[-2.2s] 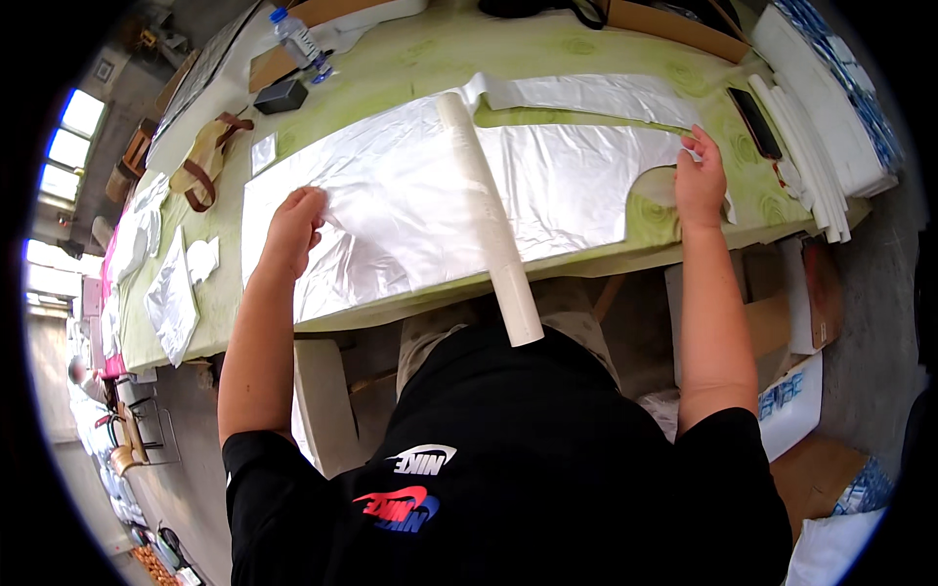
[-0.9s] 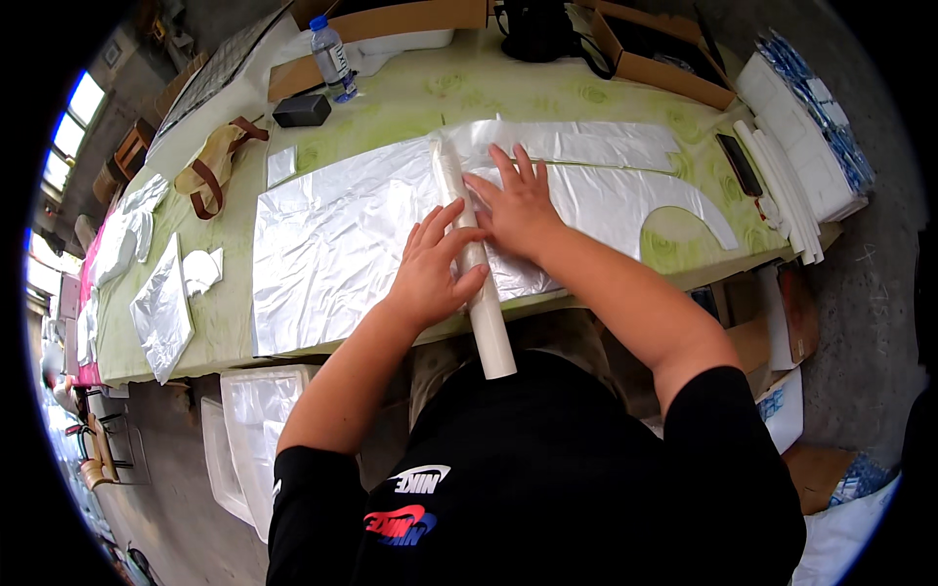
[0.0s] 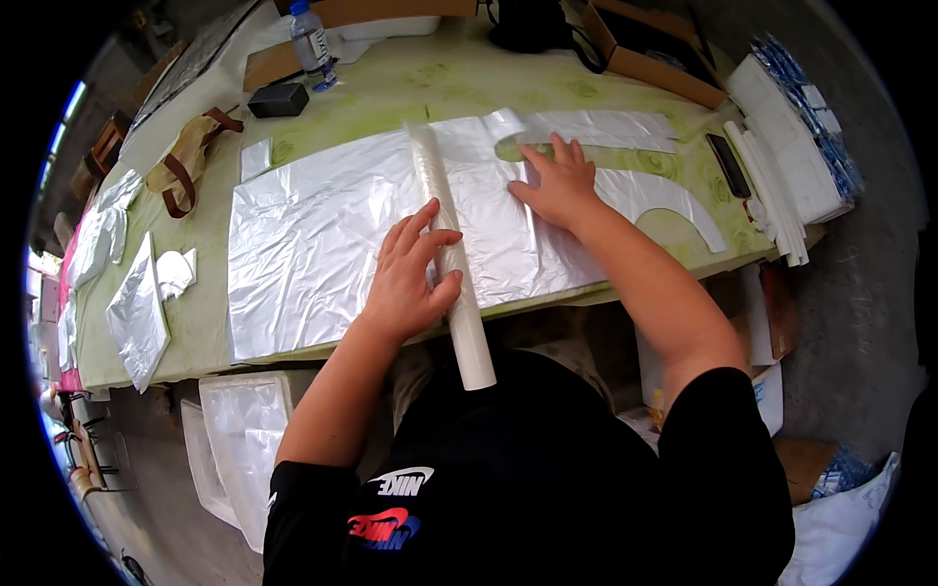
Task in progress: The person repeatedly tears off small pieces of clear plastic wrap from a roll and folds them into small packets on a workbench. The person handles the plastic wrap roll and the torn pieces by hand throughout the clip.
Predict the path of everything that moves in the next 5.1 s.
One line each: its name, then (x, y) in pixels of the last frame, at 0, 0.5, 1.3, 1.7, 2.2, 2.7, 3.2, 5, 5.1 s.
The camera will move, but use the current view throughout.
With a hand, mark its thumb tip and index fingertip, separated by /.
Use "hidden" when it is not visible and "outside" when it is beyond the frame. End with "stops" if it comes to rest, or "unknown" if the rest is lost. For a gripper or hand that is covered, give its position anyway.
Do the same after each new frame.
white plastic tube roller: (451, 253) (437, 252) (313, 272) (253, 277) (233, 277) (408, 222) (435, 229) (527, 172) (527, 172)
thin translucent white plastic sheet: (337, 245) (317, 249) (255, 238) (252, 256) (229, 256) (400, 200) (432, 216) (461, 297) (462, 301)
left hand: (449, 276)/(452, 240) (425, 248)/(438, 216) (309, 278)/(295, 256) (276, 286)/(250, 248) (241, 268)/(206, 240) (427, 220)/(411, 187) (451, 197)/(401, 156) (489, 243)/(457, 189) (490, 242)/(459, 188)
right hand: (519, 189)/(528, 149) (421, 317)/(402, 283) (420, 390)/(412, 385) (428, 384)/(420, 379) (436, 375)/(422, 363) (434, 345)/(439, 262) (459, 346)/(469, 259) (478, 340)/(493, 357) (477, 343)/(493, 359)

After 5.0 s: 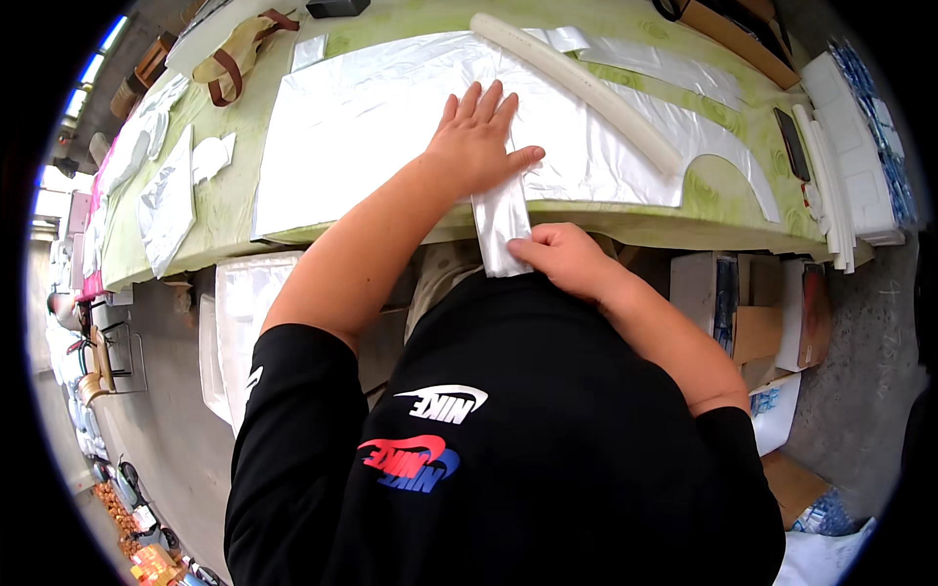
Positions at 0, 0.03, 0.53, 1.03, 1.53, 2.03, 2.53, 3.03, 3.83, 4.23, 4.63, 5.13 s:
thin translucent white plastic sheet: (498, 198) (498, 202) (505, 202) (504, 149) (507, 157) (527, 211) (544, 205) (553, 159) (544, 182) (534, 220) (534, 226) (537, 212)
left hand: (536, 149)/(510, 94) (536, 148)/(511, 94) (486, 214)/(509, 161) (495, 180)/(477, 122) (516, 175)/(512, 109) (497, 250)/(548, 204) (511, 194)/(527, 172) (522, 178)/(518, 139) (516, 244)/(520, 236) (531, 222)/(537, 204) (510, 187)/(533, 183) (527, 204)/(545, 197)
right hand: (508, 242)/(521, 267) (506, 246)/(521, 269) (526, 230)/(522, 259) (524, 159)/(525, 158) (520, 135)/(524, 134) (561, 239)/(559, 211) (572, 222)/(566, 184) (572, 183)/(585, 153) (557, 195)/(562, 163) (548, 222)/(553, 184) (544, 212)/(550, 190) (554, 192)/(551, 170)

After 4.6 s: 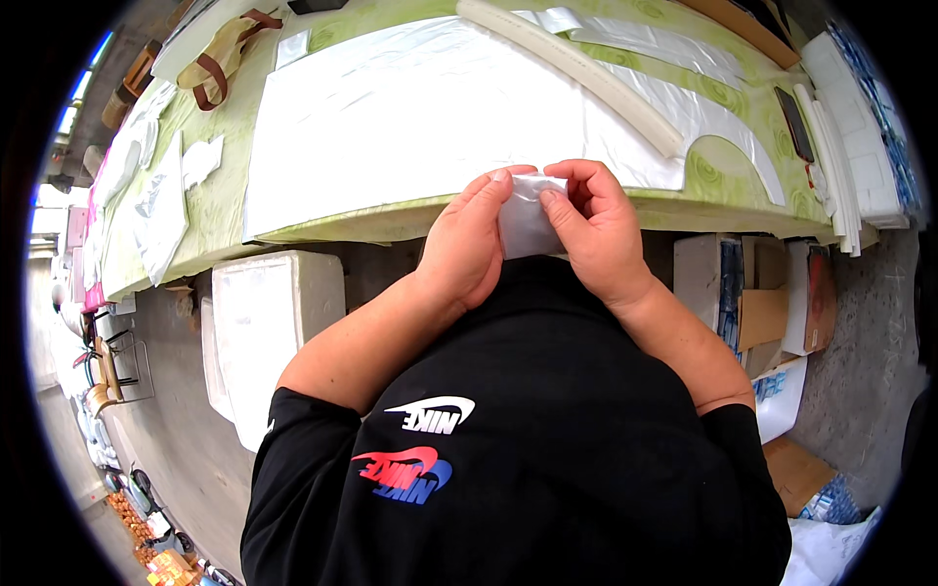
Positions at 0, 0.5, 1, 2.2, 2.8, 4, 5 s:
thin translucent white plastic sheet: (531, 214) (534, 199) (516, 194) (529, 188) (529, 184) (505, 154) (488, 188)
left hand: (503, 174)/(528, 169) (523, 191)/(542, 183) (483, 171)/(512, 165) (490, 162)/(530, 158) (474, 150)/(525, 151) (476, 126)/(429, 70) (475, 230)/(456, 198)
right hand: (540, 199)/(546, 175) (550, 177)/(546, 154) (531, 203)/(530, 165) (544, 210)/(572, 156) (551, 211)/(575, 170) (532, 186)/(541, 137) (526, 216)/(534, 165)

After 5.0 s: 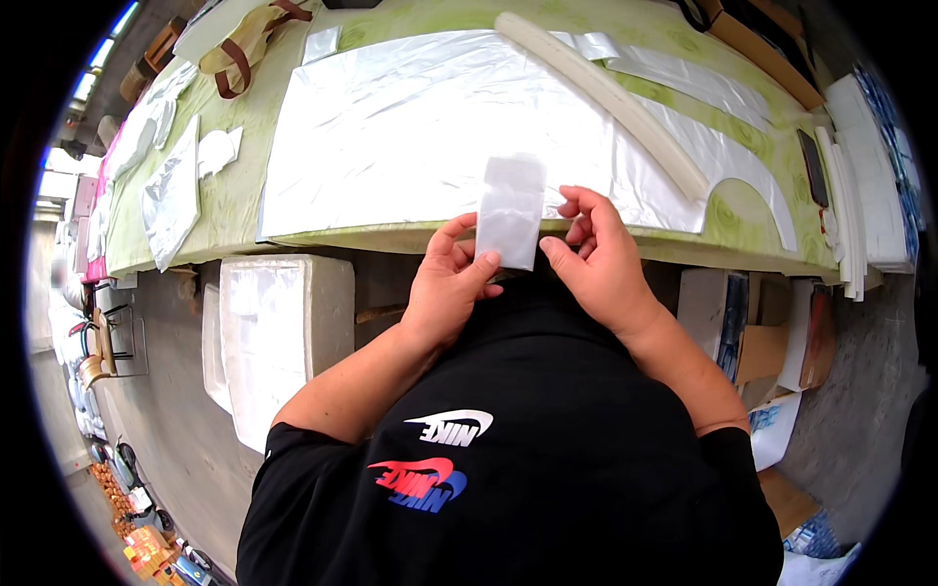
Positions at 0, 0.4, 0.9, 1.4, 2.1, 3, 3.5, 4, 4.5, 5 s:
thin translucent white plastic sheet: (510, 212) (521, 216) (525, 207) (518, 201) (513, 193) (515, 212) (515, 214) (527, 223) (528, 235) (528, 247)
left hand: (495, 254)/(477, 218) (505, 263)/(484, 212) (515, 274)/(496, 222) (506, 254)/(505, 252) (498, 251)/(496, 237) (488, 242)/(529, 171) (488, 228)/(526, 162) (476, 255)/(472, 221) (481, 206)/(551, 220) (492, 229)/(535, 234)
right hand: (547, 247)/(560, 196) (534, 213)/(553, 161) (538, 212)/(546, 158) (536, 195)/(542, 145) (520, 177)/(528, 137) (536, 242)/(540, 190) (531, 250)/(515, 236) (550, 247)/(536, 225) (557, 263)/(542, 237) (564, 269)/(570, 238)

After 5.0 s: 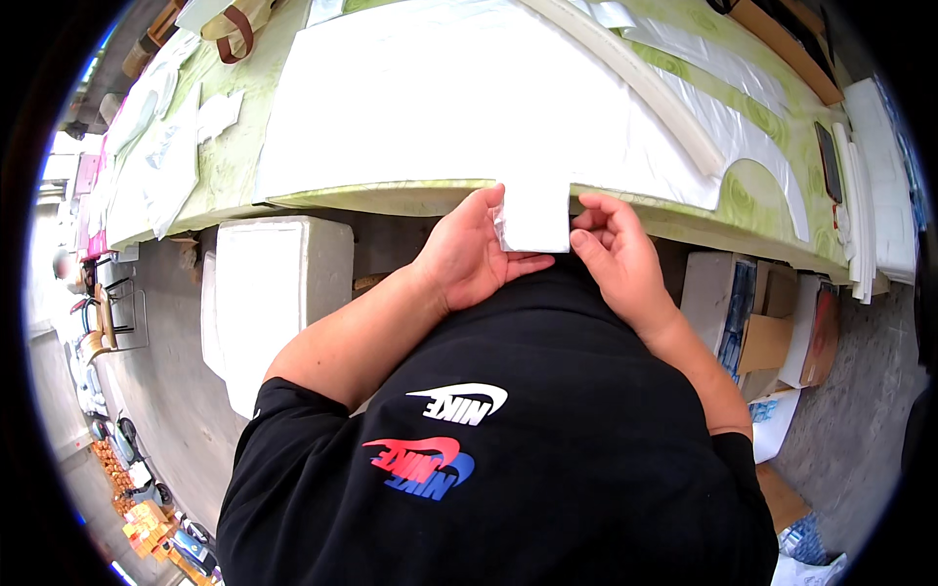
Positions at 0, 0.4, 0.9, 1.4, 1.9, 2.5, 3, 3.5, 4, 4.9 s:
thin translucent white plastic sheet: (535, 212) (542, 198) (538, 211) (542, 214) (544, 218) (539, 229) (543, 214) (549, 203) (548, 212) (579, 198)
left hand: (498, 191)/(542, 200) (499, 196)/(538, 201) (508, 194)/(542, 203) (523, 206)/(547, 214) (522, 196)/(547, 214) (537, 193)/(559, 197) (528, 137)/(566, 132) (538, 126)/(583, 127) (539, 136)/(584, 132) (558, 187)/(595, 185)
right hand: (571, 237)/(579, 205) (560, 227)/(564, 220) (559, 224)/(563, 220) (557, 221)/(563, 220) (558, 223)/(563, 220) (561, 230)/(573, 202) (583, 242)/(594, 207) (559, 247)/(531, 234) (582, 237)/(556, 228) (589, 208)/(598, 184)

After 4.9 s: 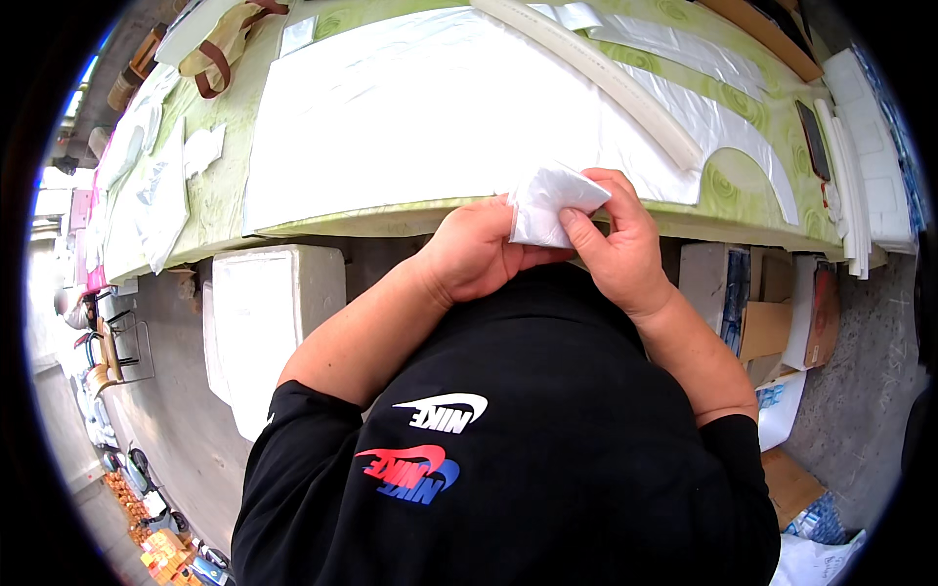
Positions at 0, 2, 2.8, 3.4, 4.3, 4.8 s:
thin translucent white plastic sheet: (554, 207) (524, 211) (521, 177) (503, 148) (509, 161) (501, 165)
left hand: (531, 198)/(570, 192) (482, 205)/(511, 185) (494, 192)/(486, 178) (486, 178)/(463, 129) unknown
right hand: (564, 216)/(572, 191) (561, 210)/(538, 204) (552, 181)/(552, 174) (541, 158)/(551, 160) (538, 154)/(519, 115) (506, 162)/(498, 113)

